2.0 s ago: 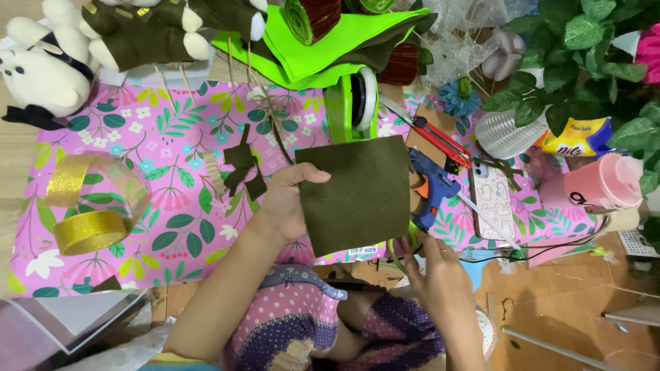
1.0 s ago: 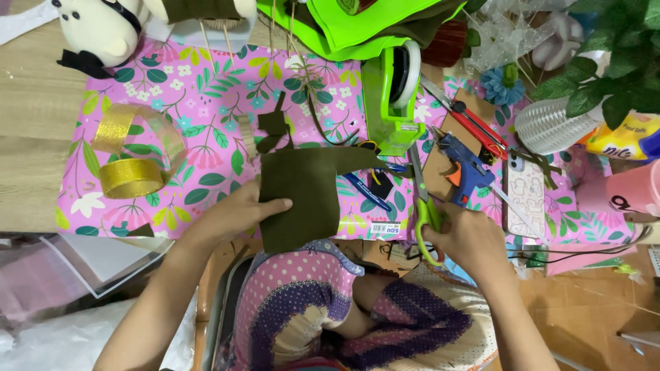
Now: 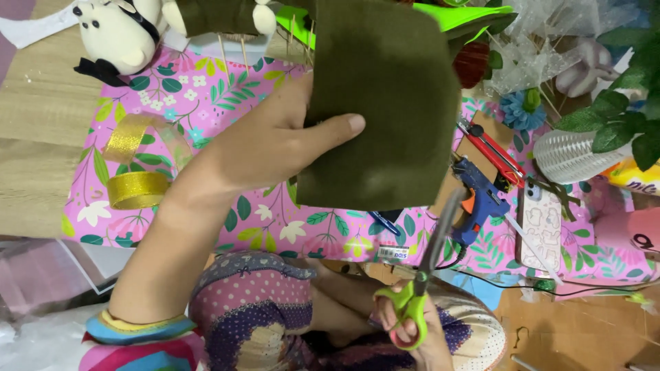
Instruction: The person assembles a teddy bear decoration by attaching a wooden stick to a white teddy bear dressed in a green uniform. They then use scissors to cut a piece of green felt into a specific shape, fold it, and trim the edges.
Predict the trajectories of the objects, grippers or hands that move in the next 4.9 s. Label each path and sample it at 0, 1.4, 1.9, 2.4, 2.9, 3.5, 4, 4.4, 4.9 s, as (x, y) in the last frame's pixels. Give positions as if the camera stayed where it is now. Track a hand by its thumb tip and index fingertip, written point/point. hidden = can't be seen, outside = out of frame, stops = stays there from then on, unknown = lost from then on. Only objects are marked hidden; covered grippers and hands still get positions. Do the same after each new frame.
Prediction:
dark green felt piece: (379, 108) (335, 167) (333, 164) (333, 169) (335, 192) stops
green-handled scissors: (423, 276) (384, 239) (385, 241) (392, 244) (401, 258) (398, 252) (404, 252) (396, 249) (398, 248)
left hand: (361, 119)/(386, 78) (319, 173)/(328, 160) (320, 169)/(328, 157) (314, 153)/(332, 151) (344, 166)/(340, 177) (341, 164)/(343, 176) (344, 164)/(322, 178) (345, 167)/(332, 182) (343, 167)/(354, 169)
right hand: (407, 326)/(395, 293) (390, 267)/(362, 249) (388, 278)/(367, 258) (395, 284)/(379, 260) (402, 308)/(406, 265) (397, 298)/(400, 259) (406, 307)/(410, 261) (398, 300)/(400, 259) (398, 296)/(401, 259)

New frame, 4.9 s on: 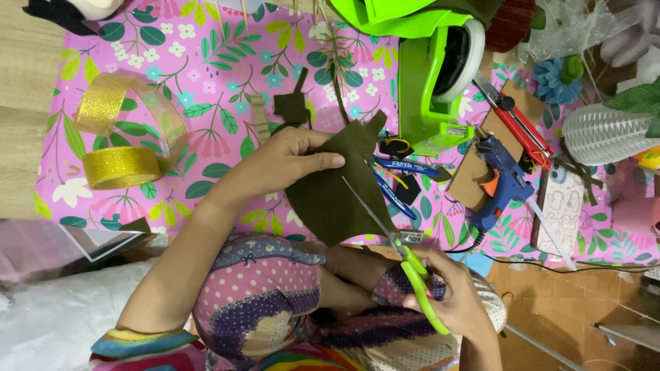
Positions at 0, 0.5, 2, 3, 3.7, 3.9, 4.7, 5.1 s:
green-handled scissors: (399, 246) (407, 247) (403, 241) (401, 236) stops
left hand: (343, 160)/(355, 162) (342, 158)/(351, 165) (342, 161)/(352, 163) (340, 159)/(349, 164) (342, 162)/(355, 162) (343, 164)/(351, 171) (344, 163)/(342, 176) (343, 173)/(354, 170)
right hand: (397, 300)/(402, 258) (408, 300)/(410, 253) (405, 296)/(412, 253) (401, 292)/(406, 247) (404, 291)/(412, 243) (402, 292)/(409, 245) (404, 288)/(409, 243) (406, 285)/(413, 238)

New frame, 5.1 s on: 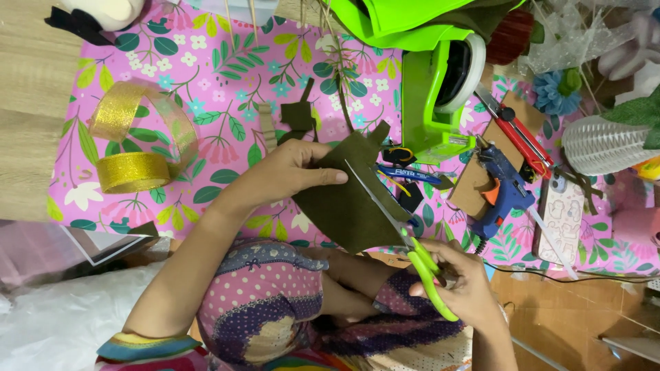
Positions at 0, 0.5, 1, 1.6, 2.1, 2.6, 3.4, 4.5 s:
green-handled scissors: (406, 239) (408, 236) (402, 234) (401, 235) (398, 231) (395, 228) stops
left hand: (346, 178)/(357, 176) (345, 173)/(358, 176) (349, 177)/(318, 187) (354, 179)/(327, 194) (354, 176)/(323, 189) (355, 172)/(310, 173) (355, 169)/(335, 186) (356, 175)/(312, 176)
right hand: (407, 290)/(414, 244) (408, 287)/(411, 244) (406, 289)/(407, 244) (403, 292)/(405, 245) (399, 285)/(401, 240) (395, 283)/(400, 238) stops

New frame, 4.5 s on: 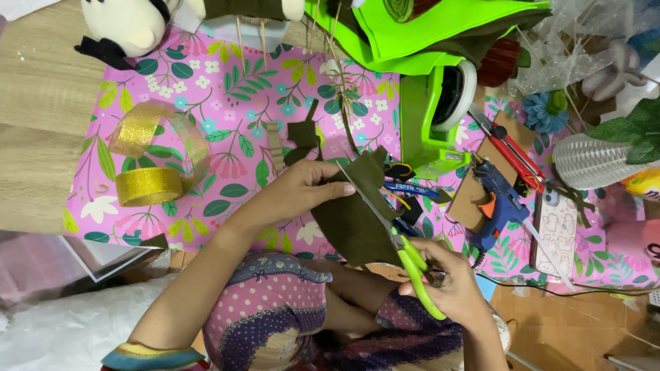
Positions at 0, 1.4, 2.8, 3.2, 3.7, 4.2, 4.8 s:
left hand: (355, 188)/(314, 188) (353, 187)/(357, 191) (357, 191)/(361, 194) (357, 187)/(353, 200) (357, 188)/(346, 203) (359, 187)/(352, 202) (365, 195)/(372, 197)
right hand: (396, 291)/(402, 245) (389, 287)/(397, 240) (382, 288)/(398, 238) (382, 286)/(397, 238) (384, 285)/(398, 237) (387, 280)/(400, 231) (383, 281)/(398, 231)

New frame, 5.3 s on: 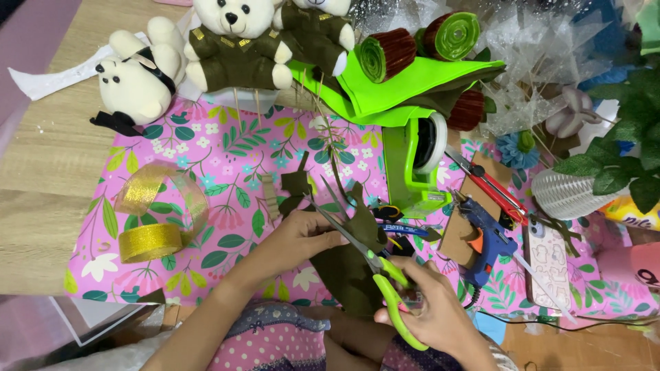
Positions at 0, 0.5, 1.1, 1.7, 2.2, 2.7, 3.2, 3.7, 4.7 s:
dark green felt piece: (348, 262) (348, 260) (347, 260) (349, 260) (349, 262) (340, 264) (307, 202) (406, 215) (448, 269)
green-handled scissors: (371, 260) (369, 255) (368, 253) (369, 253) (368, 254) (385, 243) (353, 255) (319, 227) (319, 227)
left hand: (350, 236)/(355, 242) (343, 229)/(351, 228) (343, 231)/(349, 232) (345, 233)/(341, 241) (346, 236)/(341, 245) (343, 224)/(340, 234) (295, 142)/(300, 148) (391, 164)/(398, 168) (430, 230)/(439, 217)
right hand: (373, 316)/(382, 266) (369, 311)/(379, 265) (370, 311)/(382, 263) (373, 300)/(379, 265) (374, 303)/(380, 266) (385, 296)/(392, 259) (374, 293)/(379, 265) (440, 276)/(429, 271) (460, 278)/(459, 251)

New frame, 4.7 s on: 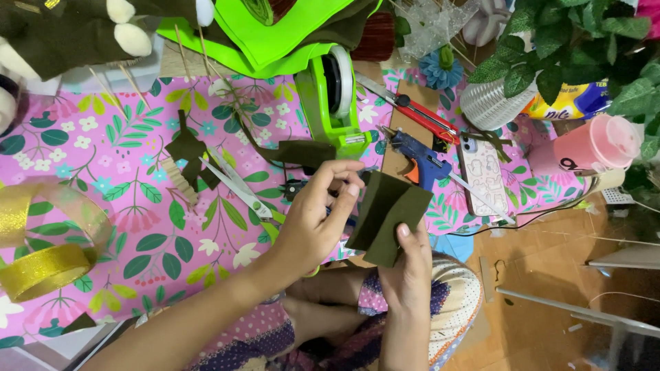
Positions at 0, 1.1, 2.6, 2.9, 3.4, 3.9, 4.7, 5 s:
dark green felt piece: (390, 217) (401, 219) (406, 198) (407, 208) (408, 205) (391, 218) (387, 214) (388, 212)
left hand: (353, 187)/(362, 169) (375, 220)/(380, 215) (383, 232)/(366, 250) (382, 238)/(372, 253) (385, 235)/(385, 235) (365, 205)/(376, 217) (371, 208)/(383, 205) (372, 204)/(385, 208)
right hand: (400, 225)/(399, 196) (394, 226)/(412, 196) (396, 220)/(399, 206) (454, 214)/(449, 207) (414, 234)/(415, 216) (406, 229)/(421, 205) (406, 227)/(392, 226) (399, 227)/(385, 224)

